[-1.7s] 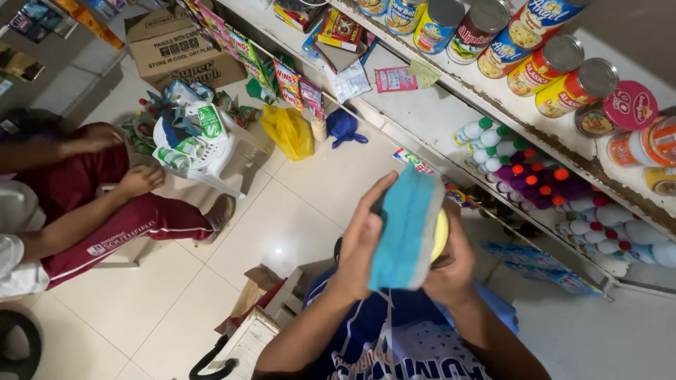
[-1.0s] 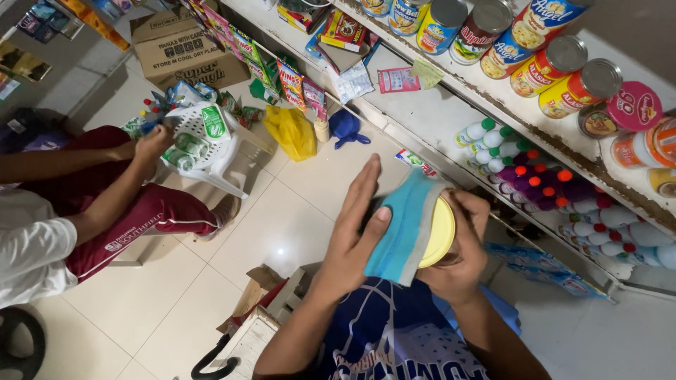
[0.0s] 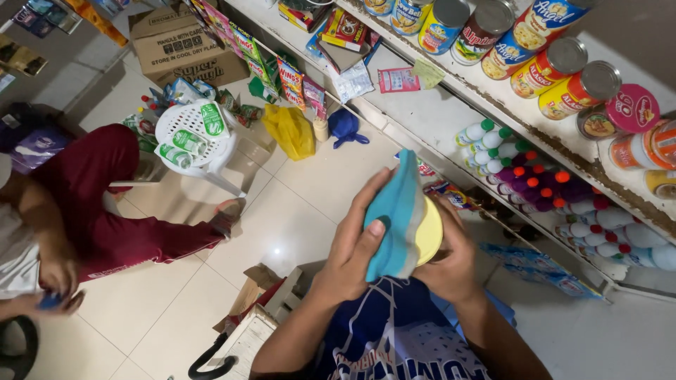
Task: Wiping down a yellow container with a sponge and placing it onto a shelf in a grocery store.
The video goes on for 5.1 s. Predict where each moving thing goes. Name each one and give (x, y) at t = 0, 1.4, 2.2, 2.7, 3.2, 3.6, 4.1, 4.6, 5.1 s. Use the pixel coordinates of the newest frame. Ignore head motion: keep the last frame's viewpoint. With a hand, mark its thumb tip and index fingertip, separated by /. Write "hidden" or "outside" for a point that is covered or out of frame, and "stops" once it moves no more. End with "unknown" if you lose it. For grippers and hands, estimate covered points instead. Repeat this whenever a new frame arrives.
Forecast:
jar with yellow lid: (428, 230) (426, 218) (416, 219) (425, 226) stops
blue and grey sponge cloth: (396, 218) (394, 211) (385, 207) (401, 212) (401, 213) (395, 209) stops
left hand: (379, 223)/(381, 169) (373, 226)/(366, 169) (379, 215)/(369, 163) (387, 218)/(398, 177) (390, 218)/(397, 179) (391, 221)/(388, 181) stops
right hand: (389, 253)/(418, 196) (397, 246)/(432, 193) (398, 240)/(427, 190) (396, 235)/(435, 192) (397, 242)/(438, 197) stops

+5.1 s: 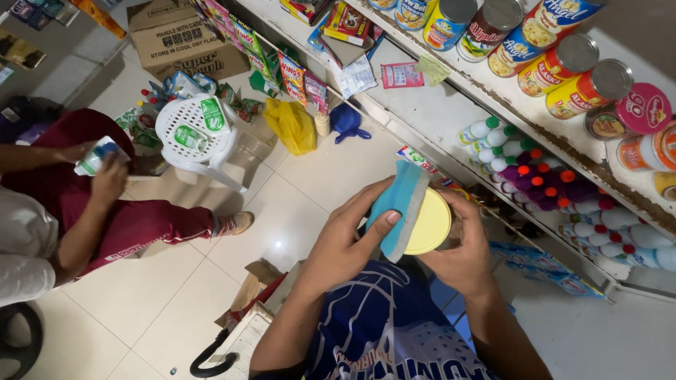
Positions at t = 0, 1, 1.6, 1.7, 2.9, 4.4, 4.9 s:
left hand: (394, 214)/(400, 179) (392, 211)/(399, 177) (379, 203)/(395, 169) (384, 204)/(398, 165) (389, 209)/(388, 168) stops
right hand: (404, 239)/(441, 195) (401, 239)/(439, 192) (393, 253)/(429, 199) (400, 245)/(436, 196) (404, 237)/(442, 191) stops

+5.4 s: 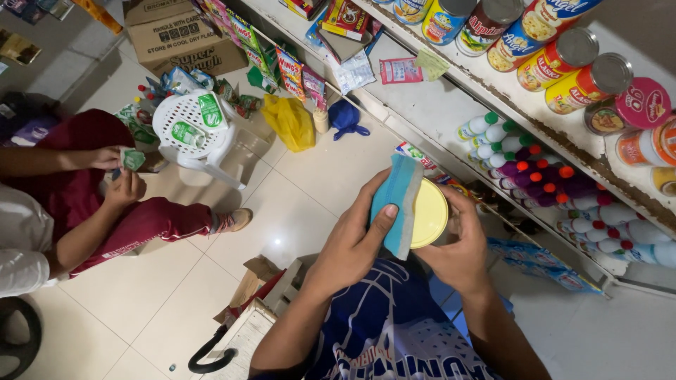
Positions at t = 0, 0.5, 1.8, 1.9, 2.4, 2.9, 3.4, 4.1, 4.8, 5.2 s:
jar with yellow lid: (428, 214) (429, 214) (424, 215) (426, 212) hidden hidden hidden (422, 175) (441, 176) (449, 183)
blue and grey sponge cloth: (396, 206) (397, 205) (395, 215) (397, 212) (415, 206) (427, 218) (436, 215) (437, 213) (440, 216) (437, 218)
left hand: (392, 209)/(391, 167) (391, 206)/(393, 165) (422, 235)/(376, 175) (415, 229)/(390, 190) (427, 236)/(430, 199) (433, 240)/(430, 186) (432, 235)/(426, 178) (425, 232)/(429, 193) (422, 241)/(421, 193) (409, 228)/(417, 190)
right hand: (404, 236)/(441, 189) (402, 238)/(441, 190) (400, 239)/(421, 193) (396, 238)/(424, 189) (398, 236)/(428, 192) (404, 237)/(436, 195) (411, 225)/(438, 197) (421, 220)/(451, 183) (427, 222)/(465, 183) (426, 228)/(469, 186)

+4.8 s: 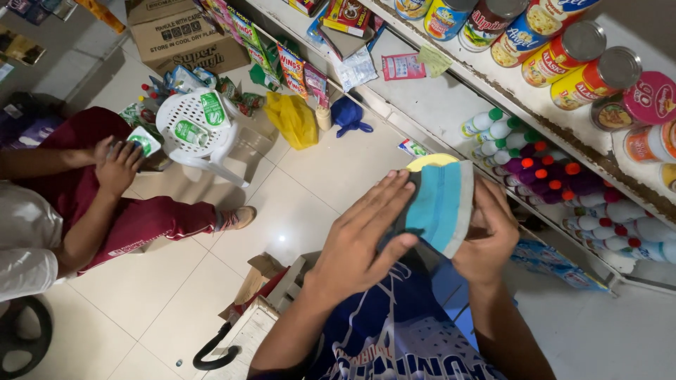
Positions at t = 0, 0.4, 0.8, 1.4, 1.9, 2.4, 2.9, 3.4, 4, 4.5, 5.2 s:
jar with yellow lid: (435, 167) (444, 174) (434, 179) (424, 176) (426, 178) (427, 182) (431, 185) (429, 187) (439, 201) (447, 205) (427, 219)
blue and grey sponge cloth: (434, 207) (431, 210) (424, 213) (419, 212) (421, 212) (421, 215) (423, 217) (421, 219) (411, 211) (409, 202) (398, 197)
left hand: (417, 233)/(414, 184) (402, 221)/(409, 182) (409, 225)/(415, 186) (418, 229)/(416, 189) (413, 229)/(416, 193) (419, 231)/(419, 192) (410, 226)/(415, 194) (421, 234)/(422, 201) (386, 207)/(398, 166) (388, 219)/(398, 166) (400, 210)/(382, 166)
right hand: (423, 214)/(460, 173) (424, 221)/(464, 175) (411, 228)/(451, 179) (406, 230)/(443, 180) (412, 221)/(446, 177) (405, 230)/(439, 183) (415, 221)/(450, 180) (409, 229)/(444, 183) (408, 244)/(441, 192) (413, 235)/(459, 185) (407, 238)/(438, 192)

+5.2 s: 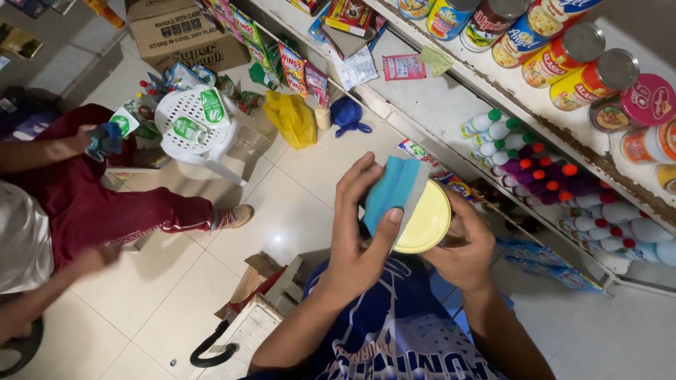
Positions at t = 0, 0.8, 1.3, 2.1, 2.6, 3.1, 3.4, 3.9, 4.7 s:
jar with yellow lid: (425, 218) (435, 213) (438, 214) (429, 215) (415, 234) (425, 219) (435, 215) (423, 224) (436, 215)
blue and grey sponge cloth: (395, 196) (401, 211) (400, 215) (392, 216) (386, 219) (394, 213) (399, 210) (393, 213) (401, 209)
left hand: (397, 210)/(380, 166) (378, 220)/(385, 170) (369, 217)/(384, 169) (355, 231)/(371, 164) (347, 214)/(378, 171) (383, 212)/(384, 162) (391, 215)/(387, 166) (377, 208)/(384, 164) (388, 209)/(391, 168)
right hand: (405, 238)/(436, 192) (405, 242)/(442, 187) (409, 249)/(442, 188) (397, 243)/(434, 193) (384, 258)/(418, 199) (396, 248)/(427, 194) (402, 240)/(435, 192) (391, 244)/(421, 186) (410, 242)/(440, 181)

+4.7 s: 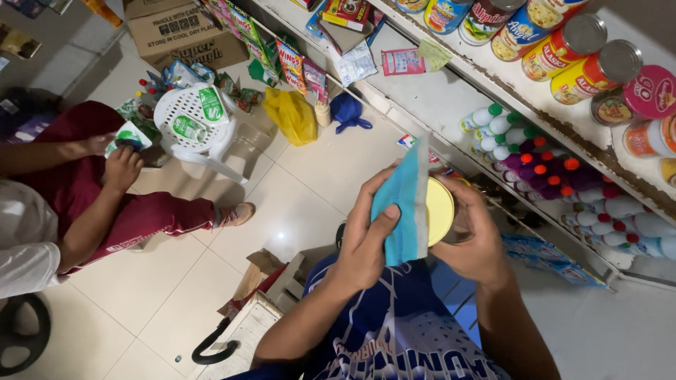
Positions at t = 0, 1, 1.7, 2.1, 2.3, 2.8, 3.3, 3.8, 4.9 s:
jar with yellow lid: (438, 212) (425, 199) (424, 210) (434, 207) (437, 209) (424, 212) (432, 208) (416, 214) (428, 214)
blue and grey sponge cloth: (404, 206) (390, 200) (389, 203) (400, 202) (403, 203) (389, 203) (398, 204) (381, 207) (395, 206)
left hand: (391, 206)/(393, 164) (385, 209)/(378, 161) (383, 213)/(380, 162) (395, 218)/(387, 160) (396, 215)/(392, 162) (381, 208)/(388, 159) (388, 215)/(388, 163) (373, 210)/(380, 162) (391, 214)/(395, 169)
right hand: (411, 238)/(443, 178) (392, 231)/(432, 180) (394, 240)/(434, 181) (400, 227)/(452, 178) (395, 226)/(452, 182) (391, 243)/(436, 181) (385, 228)/(442, 173) (385, 243)/(433, 179) (382, 235)/(429, 176)

